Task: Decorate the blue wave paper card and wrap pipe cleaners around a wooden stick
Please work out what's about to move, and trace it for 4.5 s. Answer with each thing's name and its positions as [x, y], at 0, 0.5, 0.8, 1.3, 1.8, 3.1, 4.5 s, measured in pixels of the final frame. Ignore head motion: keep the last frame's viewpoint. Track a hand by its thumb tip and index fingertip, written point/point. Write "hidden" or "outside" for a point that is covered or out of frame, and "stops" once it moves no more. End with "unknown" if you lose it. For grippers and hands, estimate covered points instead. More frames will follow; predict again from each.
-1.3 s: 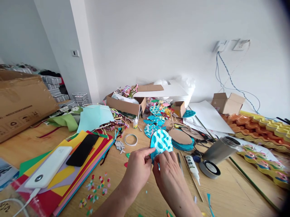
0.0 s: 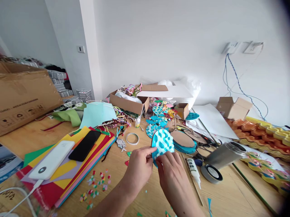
left hand: [152, 158]/[160, 148] [151, 158]/[160, 147] [150, 159]/[162, 149] [151, 158]/[163, 153] [151, 158]/[162, 155] unknown
right hand: [159, 160]/[156, 165] [160, 161]/[157, 166] [159, 162]/[157, 166] [158, 162]/[156, 167] [158, 161]/[156, 165] [158, 162]/[155, 163] outside

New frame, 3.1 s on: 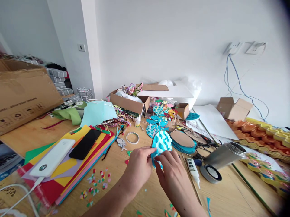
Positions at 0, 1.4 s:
right hand: [158, 161]/[155, 162] outside

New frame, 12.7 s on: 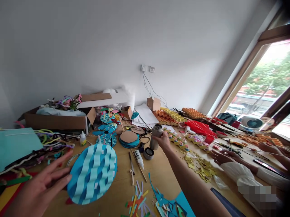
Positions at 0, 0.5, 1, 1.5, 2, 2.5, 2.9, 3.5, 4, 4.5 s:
round blue card with wavy paper strips: hidden [92, 168] [93, 164] [97, 166] [103, 169] [105, 172] [101, 200] [100, 188] [102, 174] [103, 168]

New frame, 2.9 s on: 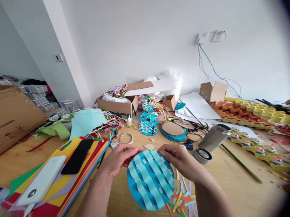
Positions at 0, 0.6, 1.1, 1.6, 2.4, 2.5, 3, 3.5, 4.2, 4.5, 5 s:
round blue card with wavy paper strips: [151, 180] [148, 168] [150, 157] [151, 152] [152, 152] stops
left hand: [138, 148]/[142, 153] [141, 153]/[138, 161] [142, 146]/[140, 156] [144, 148]/[146, 150] [146, 148]/[148, 151] [145, 148]/[148, 151] [146, 147]/[148, 149] [145, 147]/[148, 153] [145, 146]/[148, 151] stops
right hand: [160, 151]/[159, 159] [162, 143]/[159, 141] [147, 153]/[144, 159] [148, 150]/[145, 153] [149, 150]/[146, 153] [149, 149]/[145, 154] [149, 149]/[145, 153] stops

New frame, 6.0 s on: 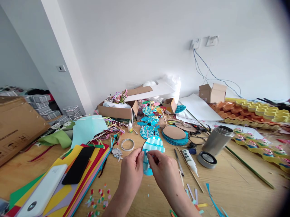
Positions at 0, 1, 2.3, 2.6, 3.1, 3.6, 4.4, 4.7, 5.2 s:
round blue card with wavy paper strips: [152, 156] [152, 157] [150, 186] [153, 202] [145, 173] [151, 145] [152, 150] [152, 153] [153, 153]
left hand: [144, 151]/[147, 157] [144, 152]/[147, 159] [145, 158]/[147, 158] [151, 169]/[149, 153] [129, 141]/[136, 141] [136, 150]/[140, 147] [143, 152]/[145, 150] [145, 156]/[145, 152] [144, 159]/[144, 154]
right hand: [149, 154]/[147, 157] [148, 155]/[147, 160] [164, 149]/[159, 145] [151, 163]/[156, 176] [158, 152]/[158, 156] [169, 140]/[168, 142] [148, 156]/[143, 158] stops

